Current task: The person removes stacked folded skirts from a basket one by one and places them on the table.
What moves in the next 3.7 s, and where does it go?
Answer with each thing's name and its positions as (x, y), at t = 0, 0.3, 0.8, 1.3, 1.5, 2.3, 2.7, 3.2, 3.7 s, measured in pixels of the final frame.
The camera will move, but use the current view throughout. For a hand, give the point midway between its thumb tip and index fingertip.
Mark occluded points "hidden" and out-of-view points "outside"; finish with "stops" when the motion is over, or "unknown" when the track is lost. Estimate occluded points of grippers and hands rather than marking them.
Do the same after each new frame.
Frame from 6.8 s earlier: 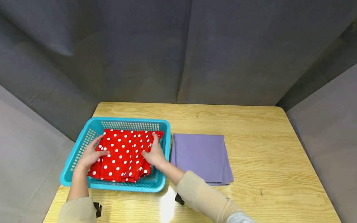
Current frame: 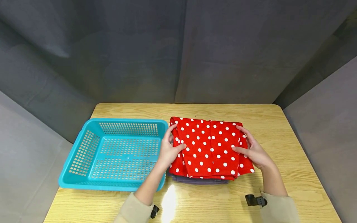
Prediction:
red skirt with white polka dots: (209, 148) (213, 149) (219, 151) (227, 152) (230, 154) (241, 156) (247, 159) (253, 160) (257, 160)
left hand: (186, 133) (190, 134) (196, 136) (203, 139) (207, 141) (218, 144) (224, 146) (228, 148) (233, 148)
right hand: (237, 136) (241, 136) (247, 138) (254, 139) (257, 140) (268, 143) (274, 144) (280, 146) (284, 146)

